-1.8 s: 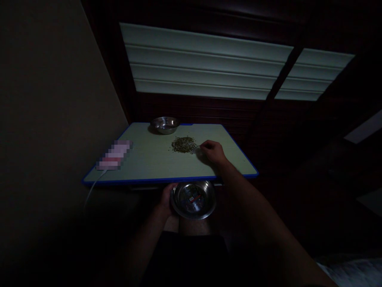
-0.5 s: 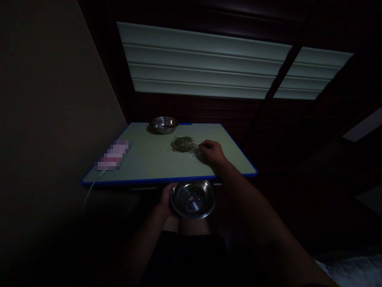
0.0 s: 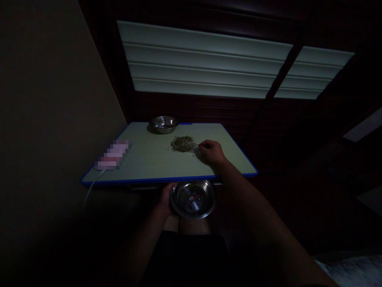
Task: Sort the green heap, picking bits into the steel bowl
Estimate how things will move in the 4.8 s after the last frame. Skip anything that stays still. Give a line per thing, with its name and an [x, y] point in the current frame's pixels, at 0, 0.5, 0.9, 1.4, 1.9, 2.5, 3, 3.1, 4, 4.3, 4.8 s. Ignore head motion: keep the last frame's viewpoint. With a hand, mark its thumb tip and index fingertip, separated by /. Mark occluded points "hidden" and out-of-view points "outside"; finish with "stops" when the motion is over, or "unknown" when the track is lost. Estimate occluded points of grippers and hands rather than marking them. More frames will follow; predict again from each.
clear plastic scraper: [194, 147] [193, 146] [193, 147] [194, 149] [193, 149] [195, 150] [192, 155] [191, 156] [187, 169] [187, 171] [197, 142]
right hand: [199, 148]/[198, 148] [198, 147]/[197, 147] [198, 148]/[197, 147] [198, 148]/[197, 148] [198, 149]/[197, 149] [198, 148]/[198, 148] [197, 152]/[198, 154] [196, 154]/[198, 156] [194, 168]/[196, 170] [194, 170]/[196, 170] [201, 145]/[202, 146]

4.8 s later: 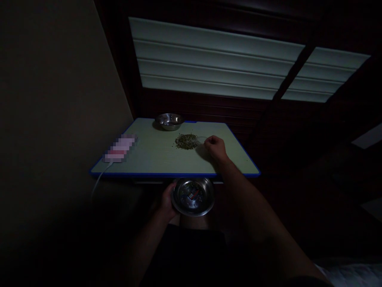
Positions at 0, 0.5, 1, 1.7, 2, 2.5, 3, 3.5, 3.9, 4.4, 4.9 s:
clear plastic scraper: [201, 140] [199, 143] stops

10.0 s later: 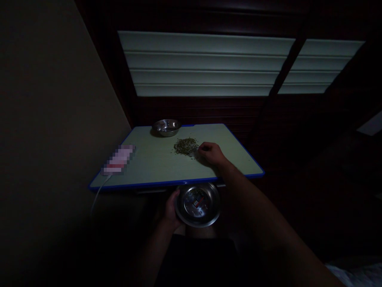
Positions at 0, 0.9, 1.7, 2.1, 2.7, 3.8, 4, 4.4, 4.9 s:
clear plastic scraper: [195, 151] [195, 152] [198, 149] [197, 151] [195, 153] [192, 157] [191, 159] [190, 161] [190, 168]
right hand: [199, 151]/[199, 152] [198, 152]/[200, 153] [203, 149]/[202, 151] [202, 151]/[201, 152] [199, 151]/[199, 153] [197, 156]/[193, 152] [196, 157]/[192, 153] [196, 161]/[193, 157] [195, 167]/[193, 163]

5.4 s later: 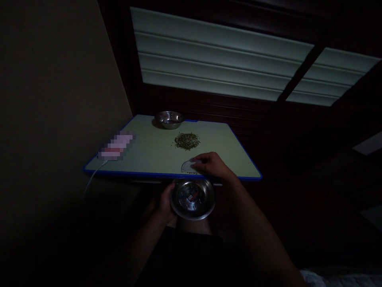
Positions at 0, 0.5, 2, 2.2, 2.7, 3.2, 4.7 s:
clear plastic scraper: [189, 167] [189, 169] [188, 168] [188, 164] [200, 149] [200, 154] [196, 145]
right hand: [193, 166]/[191, 162] [194, 166]/[191, 164] [194, 167]/[190, 164] [197, 160]/[196, 160] [206, 149]/[206, 148] [201, 154]/[203, 146] [202, 149]/[201, 146]

